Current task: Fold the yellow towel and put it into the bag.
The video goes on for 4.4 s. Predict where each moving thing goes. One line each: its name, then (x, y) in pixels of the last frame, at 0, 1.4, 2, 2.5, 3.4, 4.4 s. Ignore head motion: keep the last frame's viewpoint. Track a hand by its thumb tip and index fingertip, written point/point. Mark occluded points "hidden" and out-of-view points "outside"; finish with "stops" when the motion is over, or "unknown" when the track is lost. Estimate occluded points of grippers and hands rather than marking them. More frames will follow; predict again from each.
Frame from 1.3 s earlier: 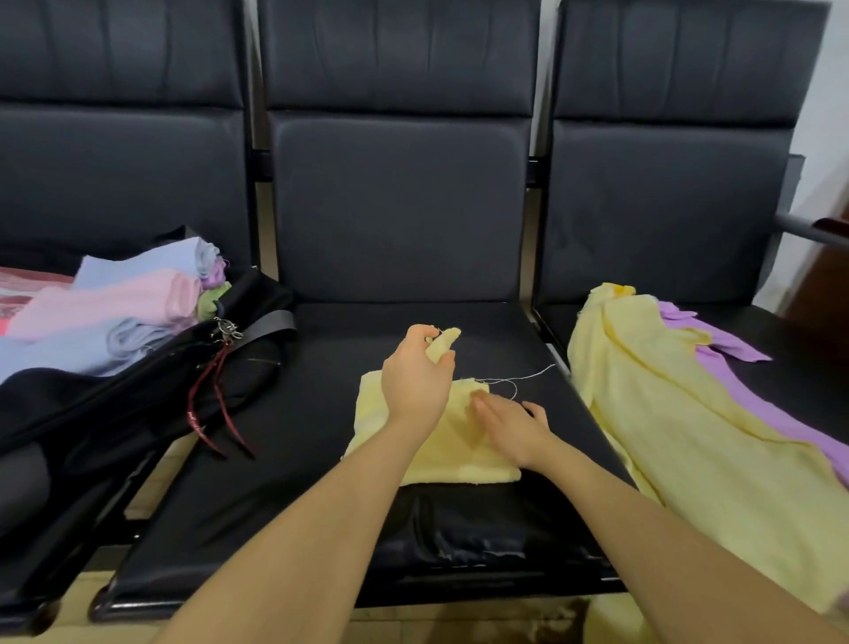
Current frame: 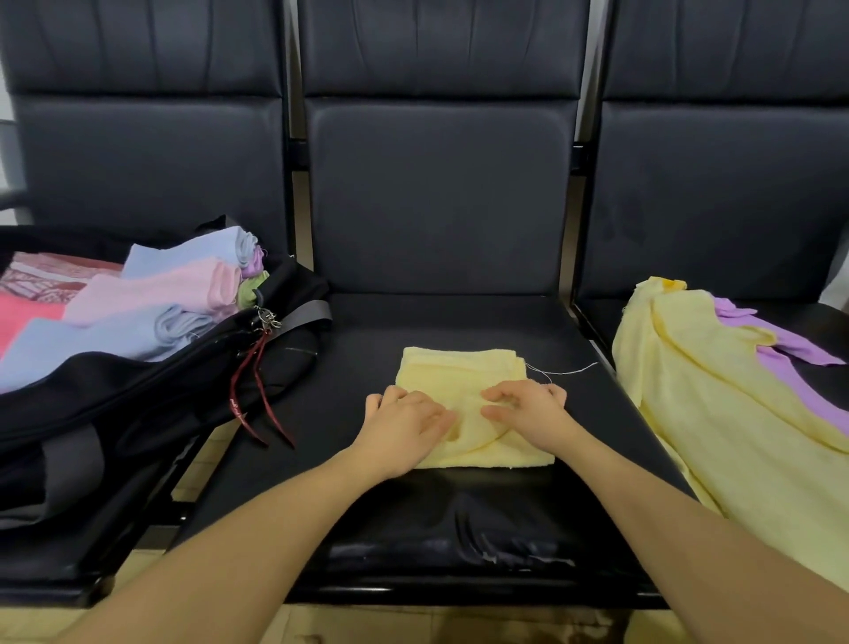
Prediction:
pale yellow towel: (464, 405) (470, 418) (473, 414) (471, 426) (462, 413) (358, 384)
left hand: (449, 410)/(450, 420) (449, 456)/(439, 450) (456, 451)/(434, 441) (427, 419)/(424, 414) (410, 373)/(391, 370) (330, 316)/(302, 306)
right hand: (480, 402)/(479, 399) (491, 460)/(489, 438) (492, 413)/(498, 427) (502, 464)/(517, 443) (499, 393)/(538, 385) (422, 342)/(449, 343)

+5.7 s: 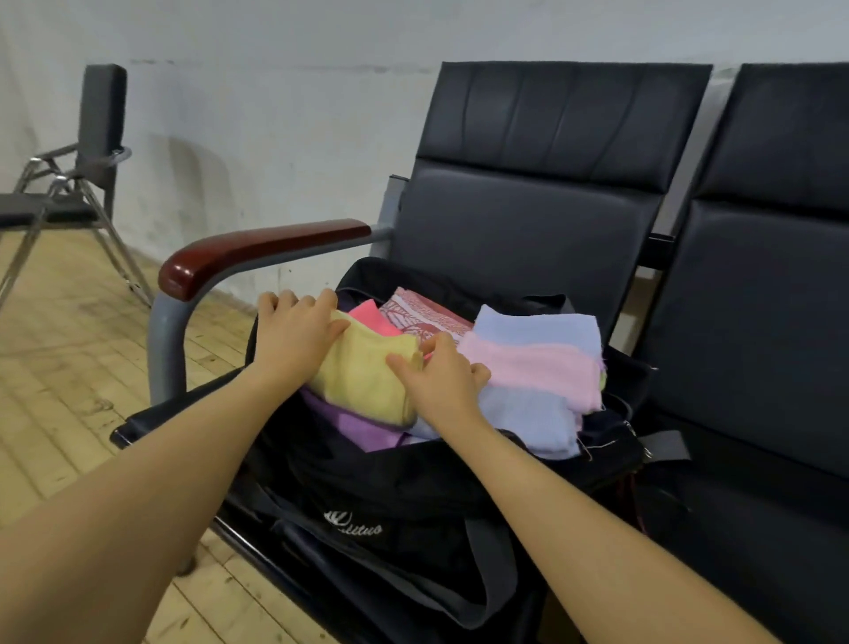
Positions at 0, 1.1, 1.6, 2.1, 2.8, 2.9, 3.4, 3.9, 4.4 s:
left hand: (337, 324)/(318, 309) (377, 360)/(377, 329) (839, 530)/(820, 474) outside outside outside outside outside outside
right hand: (395, 350)/(421, 347) (427, 395)/(431, 366) outside outside unknown

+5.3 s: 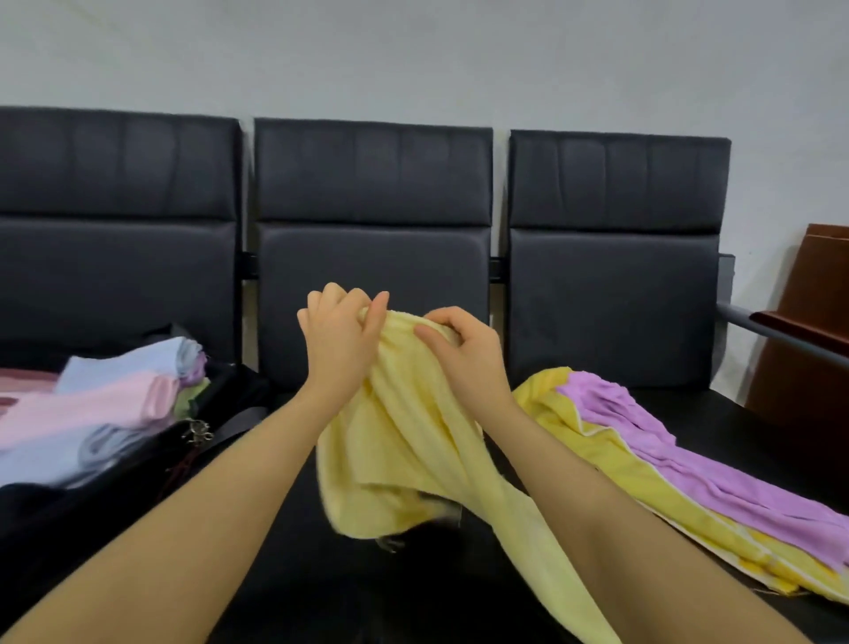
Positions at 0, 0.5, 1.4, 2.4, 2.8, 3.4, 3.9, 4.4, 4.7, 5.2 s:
pale yellow towel with white tag: (411, 438) (357, 527) (334, 532) (339, 552) (335, 554) (276, 582) (288, 592) (306, 582) (315, 581) (314, 640)
left hand: (378, 293)/(365, 319) (363, 409)/(360, 409) (309, 475)/(302, 497) (356, 568)/(345, 573) (321, 509)/(319, 524) (269, 485)/(271, 487) (276, 507)/(280, 502) (304, 500)/(312, 488) (305, 479)/(332, 465) (383, 505)/(387, 517)
right hand: (416, 325)/(416, 326) (411, 427)/(410, 418) (392, 461)/(389, 469) (421, 491)/(428, 493) (422, 519)/(437, 515) (354, 515)/(349, 516) (376, 543)/(393, 518) (378, 533)/(402, 525) (391, 492)/(387, 500) (392, 507)/(395, 477)

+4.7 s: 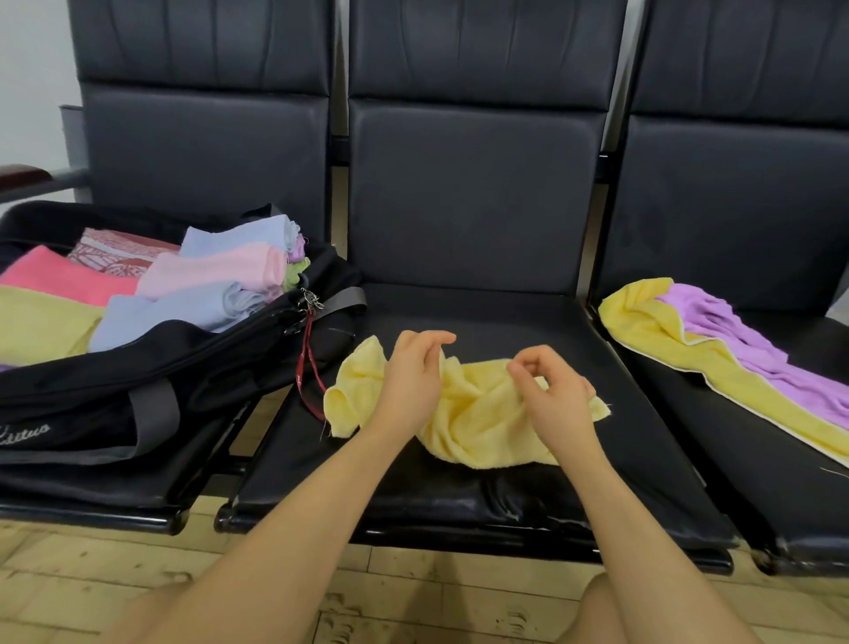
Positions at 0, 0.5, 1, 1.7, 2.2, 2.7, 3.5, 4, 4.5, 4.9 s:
pale yellow towel with white tag: (471, 412) (497, 435) (484, 422) (468, 404) (461, 323) (504, 340) (498, 366) (522, 303) (532, 280) (518, 300)
left hand: (430, 342)/(453, 334) (516, 366)/(523, 375) (451, 341)/(458, 346) (385, 267)/(386, 256) (326, 24)/(342, 22) (331, 87)/(325, 70) (337, 157)/(348, 150) (323, 28)/outside outside/(306, 43) (329, 32)/(330, 48)
right hand: (512, 361)/(509, 368) (527, 367)/(533, 340) (507, 373)/(506, 377) (581, 265)/(582, 252) (731, 51)/outside (804, 105)/(832, 40) (709, 223)/(688, 213) (822, 79)/(832, 12) outside/(838, 68) outside

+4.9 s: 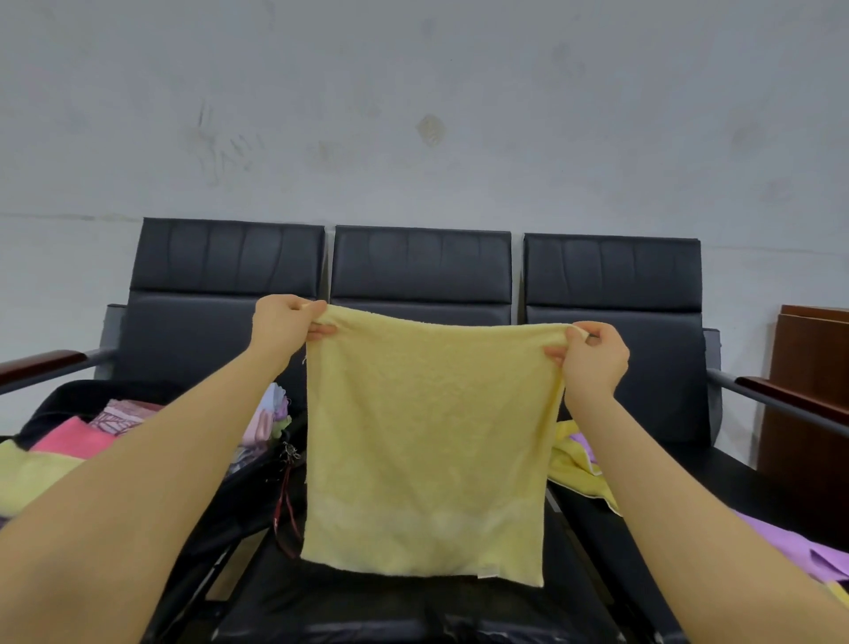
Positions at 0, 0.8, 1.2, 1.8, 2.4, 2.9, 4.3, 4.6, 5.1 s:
pale yellow towel with white tag: (430, 445) (440, 463) (438, 481) (440, 385) (432, 532) (428, 522) (448, 545) (422, 537) (423, 534)
left hand: (321, 304)/(321, 310) (307, 296)/(309, 324) (331, 343)/(336, 358) (329, 345)/(335, 355) (327, 467)/(324, 484) (338, 460)/(330, 472) (366, 519)/(371, 489) (352, 497)/(357, 468) (410, 460)/(414, 434)
right hand: (579, 335)/(575, 328) (596, 320)/(594, 332) (547, 352)/(544, 365) (545, 346)/(538, 350) (530, 463)/(528, 472) (515, 454)/(513, 462) (460, 540)/(457, 517) (431, 537)/(430, 512) (442, 527)/(444, 517)

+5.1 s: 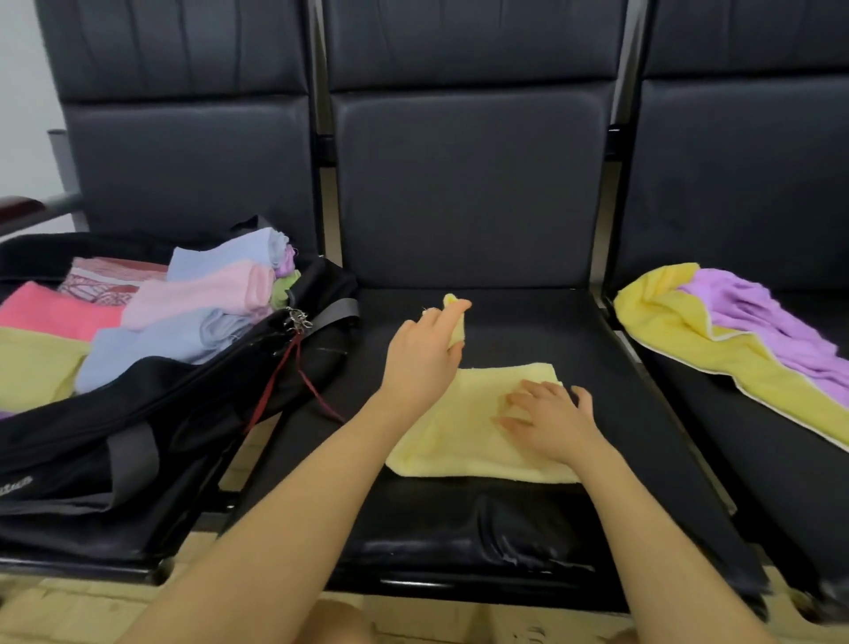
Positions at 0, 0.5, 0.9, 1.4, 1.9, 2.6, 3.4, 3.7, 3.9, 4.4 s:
pale yellow towel with white tag: (475, 422) (531, 427) (508, 420) (500, 408) (508, 408) (509, 413) (512, 409) (518, 415) (510, 413) (501, 403)
left hand: (457, 335)/(462, 297) (546, 350)/(539, 321) (464, 412)/(463, 391) (466, 402)/(465, 419) (525, 461)/(527, 459) (482, 462)/(482, 445) (463, 435)/(457, 421) (471, 399)/(471, 372) (457, 384)/(446, 353) (445, 361)/(428, 344)
right hand: (500, 411)/(502, 394) (591, 388)/(590, 370) (531, 406)/(532, 385) (526, 385)/(526, 367) (545, 401)/(539, 370) (549, 463)/(545, 440) (550, 424)/(551, 418) (529, 448)/(548, 418) (546, 434)/(558, 421) (550, 392)/(561, 392)

